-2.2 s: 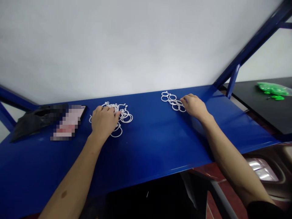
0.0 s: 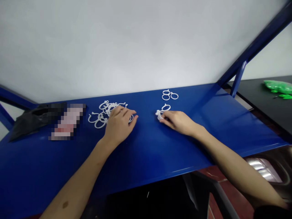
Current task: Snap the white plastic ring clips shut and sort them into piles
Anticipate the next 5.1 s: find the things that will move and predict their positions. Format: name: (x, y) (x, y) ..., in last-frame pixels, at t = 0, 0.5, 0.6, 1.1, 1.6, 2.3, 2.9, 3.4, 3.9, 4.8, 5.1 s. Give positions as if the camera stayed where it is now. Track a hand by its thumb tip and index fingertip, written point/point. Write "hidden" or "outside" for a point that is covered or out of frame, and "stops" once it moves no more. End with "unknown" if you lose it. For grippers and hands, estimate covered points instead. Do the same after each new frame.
bunch of white ring clips: (160, 116) (154, 124) (153, 126) (150, 128) (152, 124) (150, 123) (133, 109) hidden hidden hidden hidden
white plastic ring clip: (174, 96) (174, 96) (174, 96) (174, 96) (174, 96) (174, 96) (175, 99) (176, 100) (166, 108) (150, 123) (150, 119)
white plastic ring clip: (166, 108) (166, 108) (166, 108) (166, 108) (166, 108) (166, 108) (166, 108) (166, 108) (164, 109) (150, 123) (150, 119)
left hand: (137, 116)/(136, 114) (150, 128)/(153, 126) (150, 130)/(150, 131) (145, 129)/(147, 136) (142, 123)/(151, 125) (150, 125)/(149, 129) (132, 115)/(137, 115) (129, 114)/(129, 116) (132, 114)/(130, 113) (150, 124)/(149, 131) (147, 122)/(147, 128)
right hand: (160, 120)/(164, 122) (152, 132)/(154, 130) (152, 134)/(154, 132) (155, 134)/(153, 129) (155, 128)/(154, 127) (154, 127)/(156, 129) (166, 105)/(163, 98) (175, 102)/(175, 103) (165, 113)/(166, 112) (154, 127)/(157, 131) (152, 126)/(151, 127)

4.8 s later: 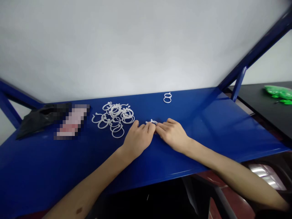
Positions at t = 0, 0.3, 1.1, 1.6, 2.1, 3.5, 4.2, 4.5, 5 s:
pair of white ring clips: (167, 97) (167, 97) (166, 104) (148, 119) (145, 119) hidden hidden hidden hidden
left hand: (152, 126)/(151, 132) (148, 123)/(148, 130) (133, 112)/(131, 116) (150, 125)/(147, 126) (146, 122)/(146, 125) (126, 116)/(127, 107) (114, 108)/(118, 100) (123, 109)/(122, 100) (137, 122)/(130, 104)
right hand: (155, 128)/(159, 133) (153, 128)/(152, 129) (166, 107)/(166, 108) (152, 125)/(153, 128) (150, 125)/(147, 124) (151, 125)/(149, 119) stops

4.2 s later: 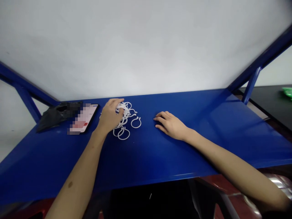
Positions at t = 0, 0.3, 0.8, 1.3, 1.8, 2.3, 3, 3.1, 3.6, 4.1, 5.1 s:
pile of white ring clips: (122, 117) (122, 117) (124, 120) (124, 118) (125, 118) (126, 119) (128, 121) (129, 121) (128, 121) (126, 119) (126, 116)
white plastic ring clip: (124, 134) (124, 134) (127, 139) stops
left hand: (121, 108)/(124, 100) (130, 108)/(128, 100) (142, 121)/(136, 104) (135, 112)/(127, 100) (132, 111)/(126, 103) (134, 113)/(126, 103) (135, 113)/(137, 109) (137, 117)/(138, 112) (132, 110)/(134, 106) (138, 117)/(134, 105) (135, 125)/(132, 122)
right hand: (156, 126)/(153, 121) (156, 126)/(153, 120) (156, 126)/(153, 120) (156, 126)/(153, 120) (156, 126)/(153, 121) (156, 126)/(153, 120) (156, 126)/(153, 120) (156, 126)/(153, 121) (156, 125)/(153, 121) (148, 129)/(148, 117) (168, 115)/(167, 110)

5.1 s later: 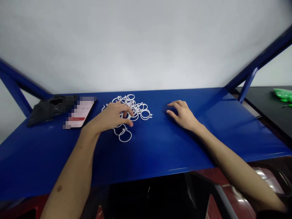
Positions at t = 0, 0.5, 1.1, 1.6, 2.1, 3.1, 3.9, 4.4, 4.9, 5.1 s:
white plastic ring clip: (125, 136) (134, 126) (157, 121) (156, 124) (170, 109) (177, 108) stops
white plastic ring clip: hidden hidden hidden hidden (146, 115) (157, 119) (156, 121) (176, 105) stops
white plastic ring clip: hidden hidden hidden hidden hidden hidden hidden (149, 115) (157, 116) (156, 115)
left hand: (134, 121)/(132, 118) (136, 122)/(134, 123) (153, 118)/(152, 115) (151, 120)/(151, 127) (149, 120)/(147, 115) (153, 117)/(155, 120) (154, 121)/(154, 119) (148, 119)/(149, 120) (152, 120)/(154, 122) (152, 121)/(154, 121)
right hand: (168, 111)/(167, 106) (162, 117)/(161, 112) (160, 122)/(158, 117) (160, 125)/(158, 128) (171, 106)/(170, 106) (161, 120)/(157, 117) (159, 119)/(157, 119) (178, 101)/(177, 103) (173, 103)/(172, 100) (161, 116)/(158, 111)

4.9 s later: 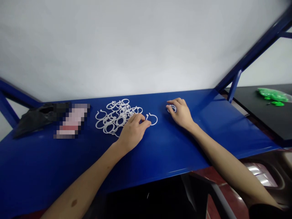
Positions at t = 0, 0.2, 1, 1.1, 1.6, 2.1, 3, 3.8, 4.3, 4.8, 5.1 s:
white plastic ring clip: (152, 119) (151, 118) (147, 125) (148, 125) (151, 125) (163, 110) (172, 108) stops
white plastic ring clip: hidden (138, 111) (138, 111) (138, 111) (138, 111) (139, 111) (153, 119) (151, 126) (169, 105) (167, 106) (167, 106)
white plastic ring clip: hidden hidden hidden hidden hidden hidden (135, 112) (135, 112) (138, 115) (146, 119) (149, 122)
left hand: (148, 124)/(150, 125) (148, 124)/(149, 124) (148, 122)/(150, 125) (148, 121)/(150, 123) (147, 123)/(149, 126) (142, 118)/(142, 110) (150, 124)/(150, 123) (147, 123)/(149, 127) (142, 118)/(144, 118) (143, 116)/(144, 113) (147, 119)/(147, 116)
right hand: (167, 106)/(166, 103) (156, 119)/(153, 114) (153, 124)/(153, 127) (153, 123)/(152, 124) (155, 124)/(150, 123) (164, 107)/(160, 105) (157, 117)/(155, 113) (154, 127)/(151, 128) (172, 102)/(171, 102) (159, 114)/(157, 110) (154, 122)/(151, 119)

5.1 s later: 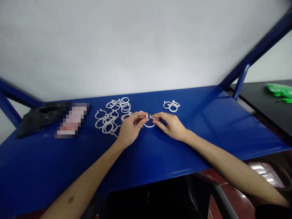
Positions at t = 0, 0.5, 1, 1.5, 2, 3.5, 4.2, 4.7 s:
white plastic ring clip: (149, 122) (151, 126) (152, 127) (171, 103) (168, 104) stops
white plastic ring clip: hidden hidden hidden hidden (137, 115) (152, 123) (151, 125) (159, 118)
white plastic ring clip: hidden hidden hidden hidden (137, 120) (156, 130) stops
left hand: (147, 118)/(148, 115) (147, 123)/(150, 125) (146, 124)/(149, 126) (144, 120)/(143, 113) (139, 114)/(139, 115) (142, 121)/(145, 115) (148, 122)/(149, 125) (149, 122)/(149, 117)
right hand: (154, 122)/(151, 118) (155, 127)/(151, 127) (154, 129)/(151, 131) (169, 100)/(167, 100) (173, 100)/(171, 99) (154, 121)/(155, 116) (155, 124)/(154, 126) (159, 114)/(157, 114)

